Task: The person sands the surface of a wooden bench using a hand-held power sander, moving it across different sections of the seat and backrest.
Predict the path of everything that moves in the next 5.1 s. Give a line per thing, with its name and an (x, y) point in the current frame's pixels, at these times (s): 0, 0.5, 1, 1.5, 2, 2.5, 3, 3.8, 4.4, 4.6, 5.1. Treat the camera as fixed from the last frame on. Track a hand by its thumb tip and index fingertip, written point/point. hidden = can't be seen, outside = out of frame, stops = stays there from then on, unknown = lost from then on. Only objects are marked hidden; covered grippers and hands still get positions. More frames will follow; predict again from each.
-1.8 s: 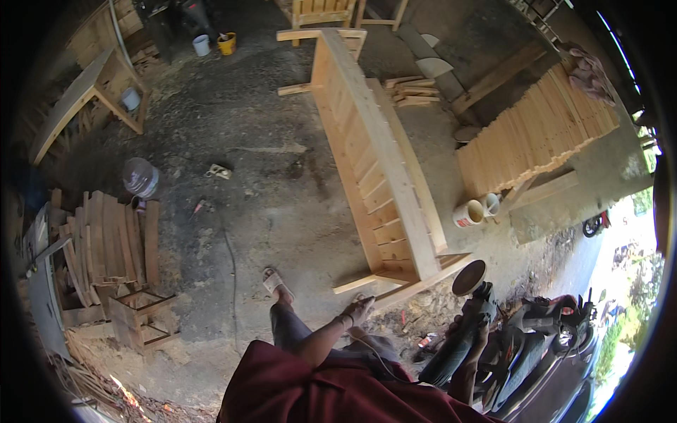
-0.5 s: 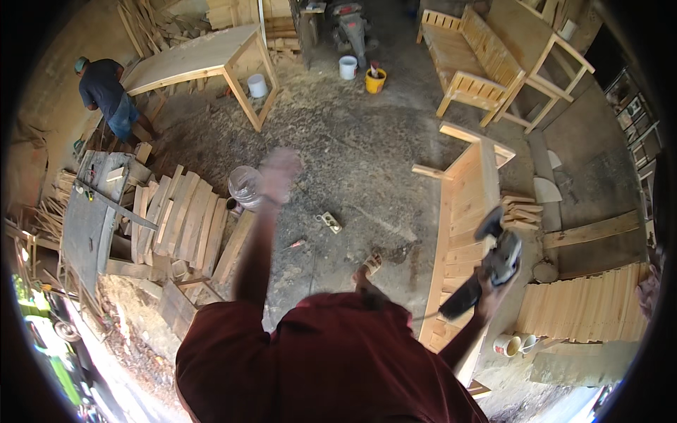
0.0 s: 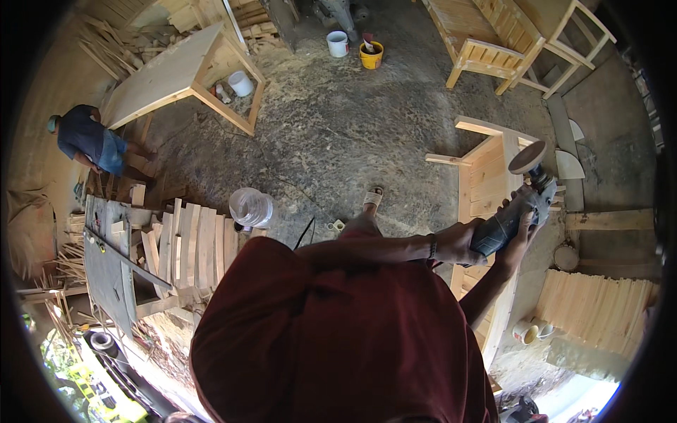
hand-held disc sander: (512, 215) (494, 177) (448, 161) (443, 139) (467, 145) (476, 151) (479, 151) (480, 148) (452, 138) (446, 138) (476, 151)
left hand: (483, 265)/(486, 233) (474, 193)/(465, 173) (462, 114)/(459, 120) (480, 131)/(472, 142) (477, 129)/(470, 140) (474, 127)/(467, 134) (475, 128)/(466, 136) (476, 134)/(471, 143) (496, 139)/(487, 143) (495, 138)/(487, 141) (481, 129)/(472, 133)
right hand: (530, 213)/(528, 198) (510, 193)/(495, 172) (471, 168)/(462, 155) (461, 149)/(452, 147) (485, 151)/(475, 154) (495, 158)/(484, 160) (498, 157)/(487, 160) (498, 155)/(488, 160) (469, 147)/(459, 151) (465, 148)/(454, 152) (494, 158)/(482, 159)

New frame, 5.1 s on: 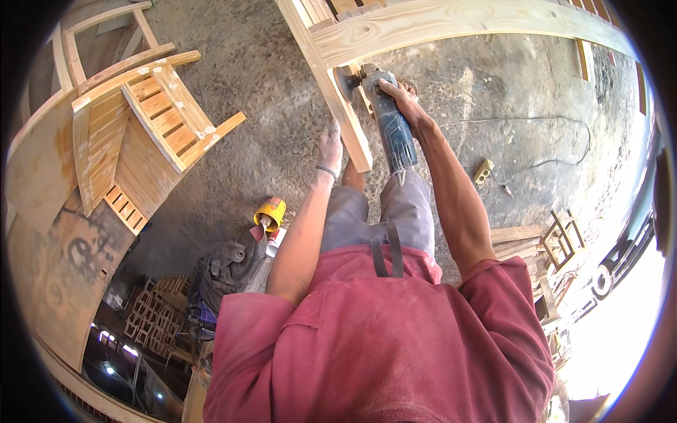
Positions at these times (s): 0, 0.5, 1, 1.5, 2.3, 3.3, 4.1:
hand-held disc sander: (388, 118) (391, 125) (412, 196) (400, 133) (404, 134) (469, 215) (468, 248)
left hand: (336, 118)/(339, 115) (347, 139)/(349, 133) (329, 145)/(348, 141) (343, 141)/(355, 134) (362, 163)/(355, 147) (389, 145)/(382, 115) (363, 118)/(350, 94)
right hand: (385, 82)/(383, 90) (386, 91)/(388, 89) (409, 164)/(410, 156) (393, 98)/(387, 107) (397, 100)/(388, 112) (480, 198)/(464, 183) (490, 243)/(493, 211)

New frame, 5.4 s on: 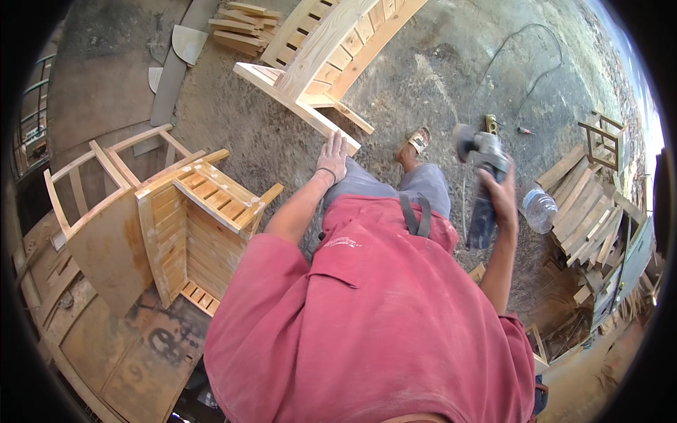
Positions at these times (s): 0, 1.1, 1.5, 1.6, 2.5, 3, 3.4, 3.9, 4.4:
hand-held disc sander: (484, 185) (328, 133) (355, 157) (364, 166) (575, 249) (644, 237) hidden (629, 157) (624, 156)
left hand: (339, 163)/(342, 138) (263, 192)/(265, 190) (277, 155)/(273, 147) (294, 139)/(289, 124) (363, 164)/(359, 143) (446, 125)/(437, 121) (509, 98)/(503, 98) (528, 160)/(522, 160) (565, 215)/(559, 217)
right hand: (481, 172)/(500, 153) (306, 120)/(342, 95) (337, 145)/(373, 122) (347, 155)/(383, 131) (587, 264)/(588, 241) (648, 247)/(655, 225) unknown

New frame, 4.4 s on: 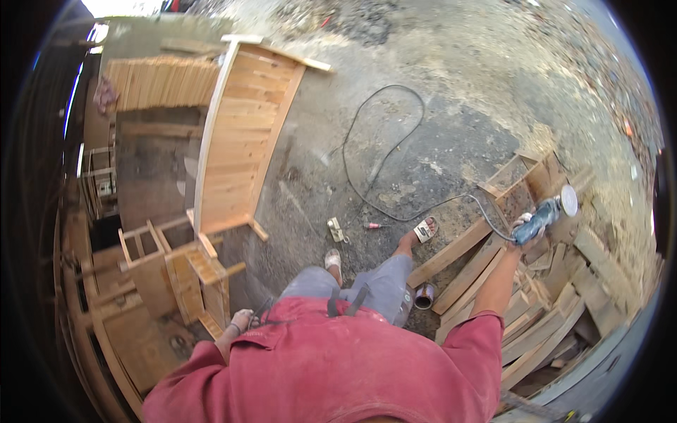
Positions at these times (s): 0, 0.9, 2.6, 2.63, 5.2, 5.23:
pale slatted wooden bench: (243, 137) (243, 137) (248, 141) (250, 141) (257, 175) (257, 174)
left hand: (251, 314)/(253, 315) (284, 352)/(286, 356) (208, 151)/(203, 154) (208, 151)/(205, 154) (270, 208)/(264, 207) (270, 208)/(265, 206)
right hand: (542, 228)/(533, 210) (504, 237)/(519, 252) (215, 123)/(221, 115) (216, 125)/(226, 118) (192, 126)/(188, 119) (188, 125)/(184, 118)

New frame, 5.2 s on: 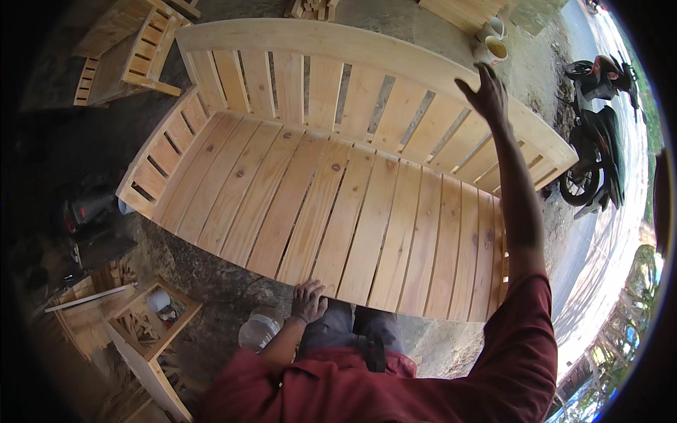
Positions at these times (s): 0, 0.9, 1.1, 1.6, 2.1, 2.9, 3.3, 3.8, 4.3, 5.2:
pale slatted wooden bench: (344, 174) (343, 171) (332, 169) (333, 175) (332, 162) (353, 164) (355, 166) (341, 166) (351, 189) (226, 171)
left hand: (324, 298)/(322, 287) (287, 270)/(296, 252) (288, 272)/(296, 255) (285, 265)/(291, 256) (301, 256)/(302, 257) (307, 254)/(307, 249) (305, 257)/(308, 256) (308, 259)/(310, 264) (316, 292)/(318, 290) (297, 386)/(299, 383)
right hand: (460, 77)/(476, 63) (451, 63)/(468, 49) (451, 59)/(469, 44) (446, 55)/(466, 39) (468, 57)/(488, 43) (472, 50)/(483, 36) (470, 63)/(484, 53) (449, 86)/(472, 68) (454, 118)/(474, 105) (462, 99)/(473, 77)

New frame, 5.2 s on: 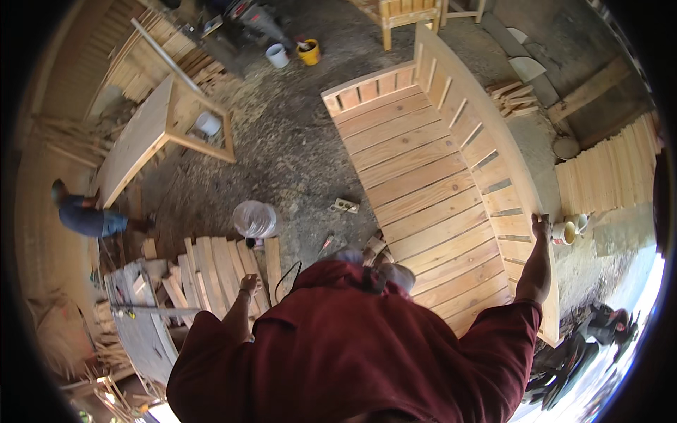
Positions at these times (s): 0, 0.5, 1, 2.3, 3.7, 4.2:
left hand: (256, 273)/(257, 273) (310, 322)/(312, 324) (241, 265)/(246, 269) (261, 85)/(260, 87) (488, 37)/(486, 38) (529, 165)/(523, 167)
right hand: (531, 213)/(543, 211) (511, 209)/(534, 200) (293, 188)/(297, 186) (311, 43)/(313, 48) (436, 77)/(428, 81) (477, 115)/(465, 117)

